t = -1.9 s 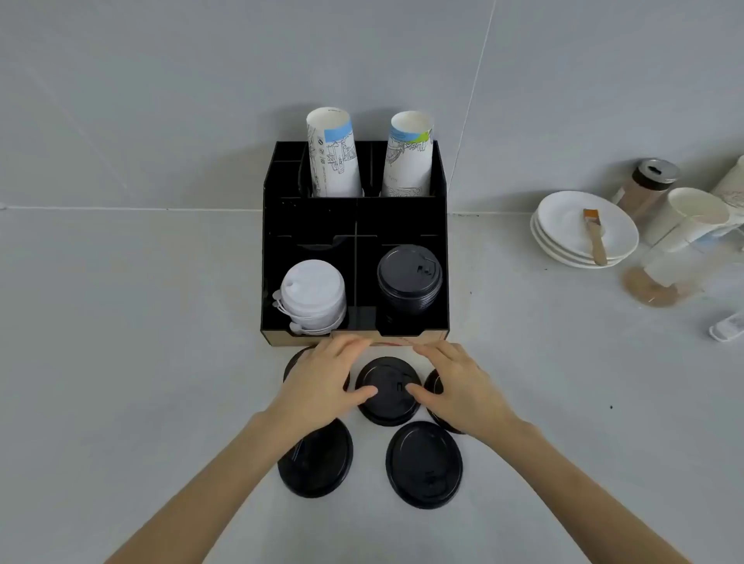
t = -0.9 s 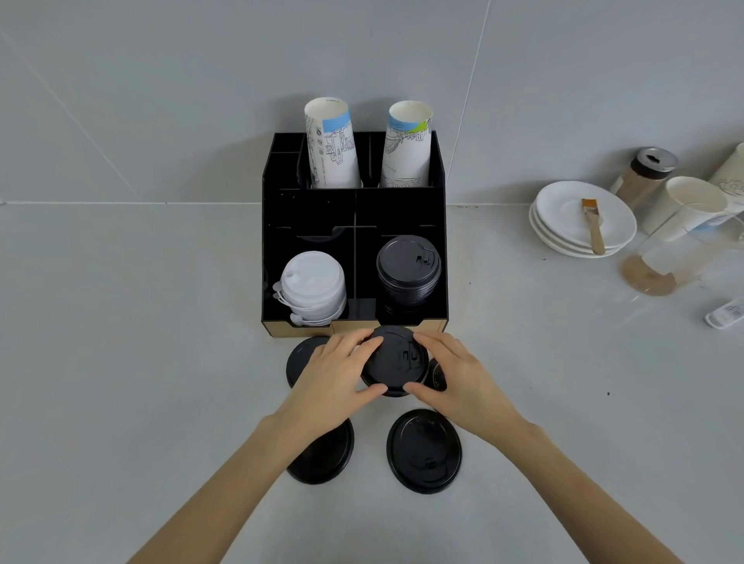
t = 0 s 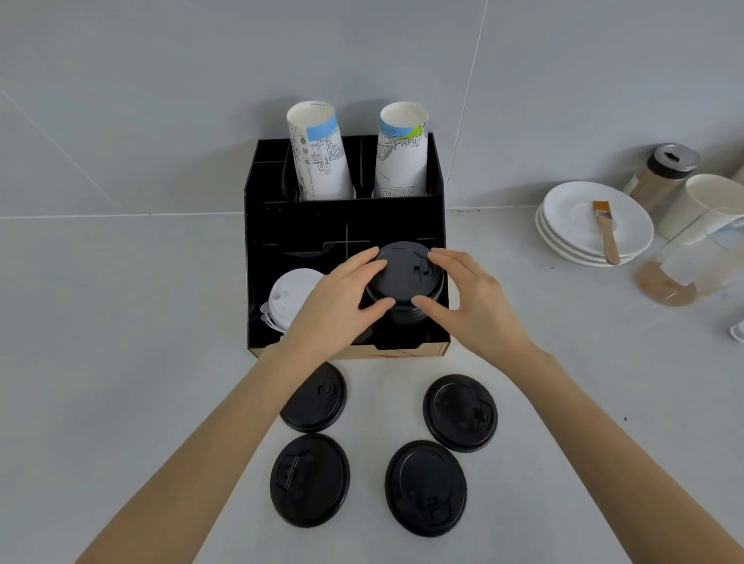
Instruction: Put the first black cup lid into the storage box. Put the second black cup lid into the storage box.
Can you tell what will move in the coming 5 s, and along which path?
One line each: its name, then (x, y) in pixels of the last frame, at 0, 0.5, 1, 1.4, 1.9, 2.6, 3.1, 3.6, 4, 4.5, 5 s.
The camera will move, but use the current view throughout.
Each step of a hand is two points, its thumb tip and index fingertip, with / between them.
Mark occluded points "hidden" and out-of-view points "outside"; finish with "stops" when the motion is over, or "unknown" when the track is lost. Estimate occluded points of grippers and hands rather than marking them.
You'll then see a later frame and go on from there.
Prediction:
black cup lid: (460, 412) (460, 412) (460, 412) (460, 412) (461, 414) (442, 385) (412, 305) (408, 271) stops
left hand: (394, 296)/(386, 251) (395, 296)/(390, 256) (401, 321)/(401, 278) (434, 390)/(434, 338) (448, 430)/(452, 376) (432, 404)/(431, 350) (400, 332)/(396, 281) (395, 292)/(389, 255) (397, 290)/(390, 256) (391, 329)/(388, 285) (409, 465)/(409, 395)
right hand: (416, 294)/(427, 248) (414, 296)/(428, 255) (446, 320)/(456, 277) (475, 396)/(484, 348) (470, 439)/(477, 389) (453, 409)/(461, 359) (425, 330)/(429, 286) (420, 290)/(424, 254) (420, 290)/(425, 254) (442, 320)/(444, 280) (454, 446)/(455, 398)

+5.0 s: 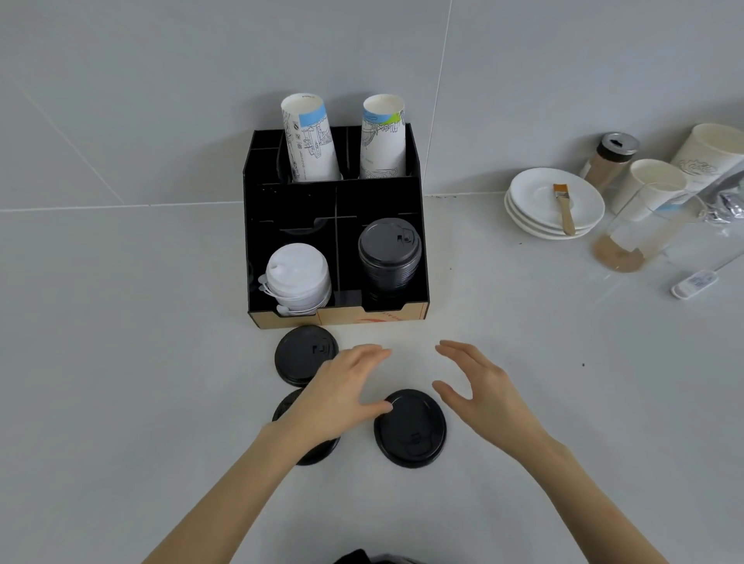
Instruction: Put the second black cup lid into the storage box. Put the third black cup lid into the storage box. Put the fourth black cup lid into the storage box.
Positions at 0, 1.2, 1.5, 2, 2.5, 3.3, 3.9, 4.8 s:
black cup lid: (409, 428) (416, 404) (414, 402) (403, 356) (391, 267) (392, 238) stops
left hand: (395, 401)/(394, 343) (415, 422)/(396, 367) (409, 420)/(396, 367) (398, 372)/(377, 325) (387, 286)/(361, 244) (387, 257)/(366, 229) (358, 276)/(344, 243) (295, 368)/(278, 339)
right hand: (433, 382)/(434, 343) (420, 425)/(432, 374) (420, 421)/(431, 372) (413, 375)/(419, 327) (403, 286)/(409, 242) (408, 257)/(407, 226) (399, 257)/(396, 218) (327, 359)/(319, 321)

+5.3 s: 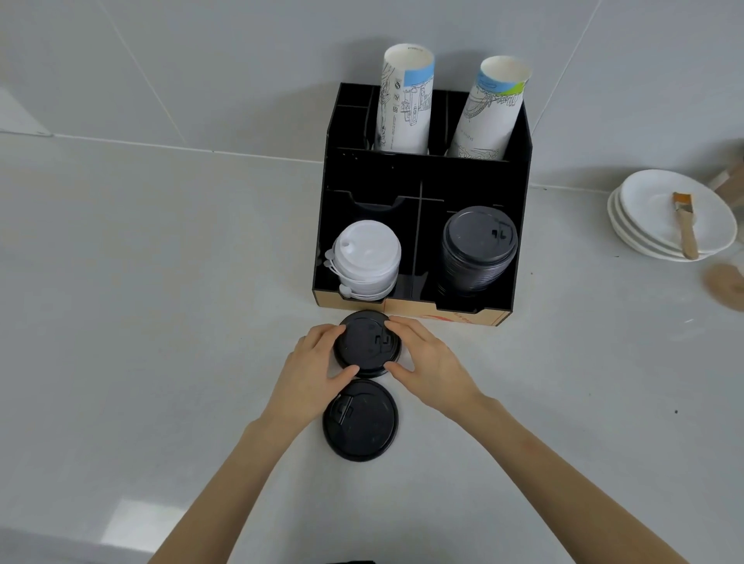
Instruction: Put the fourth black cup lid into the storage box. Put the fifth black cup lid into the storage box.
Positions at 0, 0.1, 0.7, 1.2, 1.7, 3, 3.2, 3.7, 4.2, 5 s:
black cup lid: (367, 343) (370, 342) (417, 316) (466, 260) (482, 233) stops
black cup lid: (359, 420) (359, 420) (359, 420) (359, 420) (359, 420) (359, 420) (359, 420) (360, 421) (371, 414) (395, 383)
left hand: (356, 365)/(343, 323) (360, 362)/(347, 320) (409, 338)/(396, 286) (459, 276)/(445, 227) (472, 249)/(463, 206) (385, 345)/(374, 297) (361, 384)/(345, 333) (363, 460)/(329, 384) (383, 450)/(350, 379) (388, 410)/(372, 350)
right hand: (385, 358)/(385, 317) (388, 358)/(389, 315) (438, 341)/(442, 290) (482, 280)/(494, 231) (492, 255)/(508, 213) (425, 351)/(434, 297) (402, 385)/(403, 330) (373, 425)/(363, 369) (383, 421)/(379, 372) (406, 415)/(415, 362)

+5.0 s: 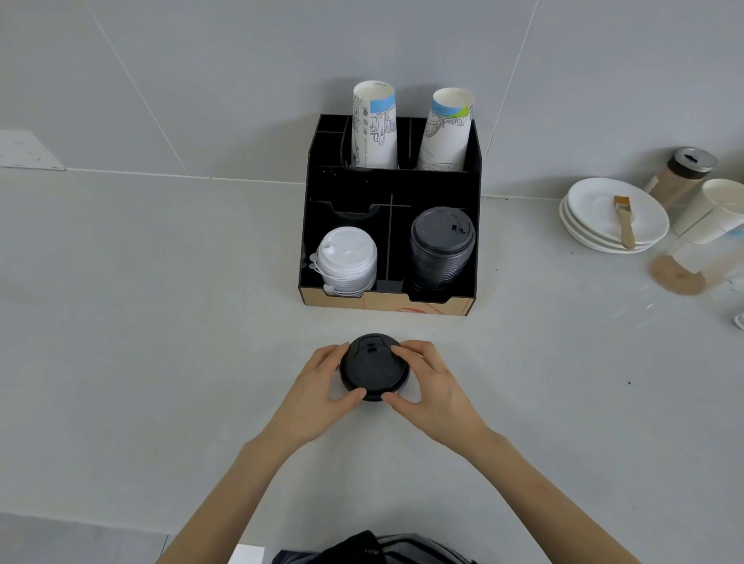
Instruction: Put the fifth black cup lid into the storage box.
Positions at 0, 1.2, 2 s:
black cup lid: (374, 366) (437, 255) (443, 229)
left hand: (366, 386)/(351, 335) (424, 270)/(426, 228) (439, 245)/(445, 202)
right hand: (383, 388)/(390, 342) (445, 276)/(462, 245) (448, 246)/(462, 227)

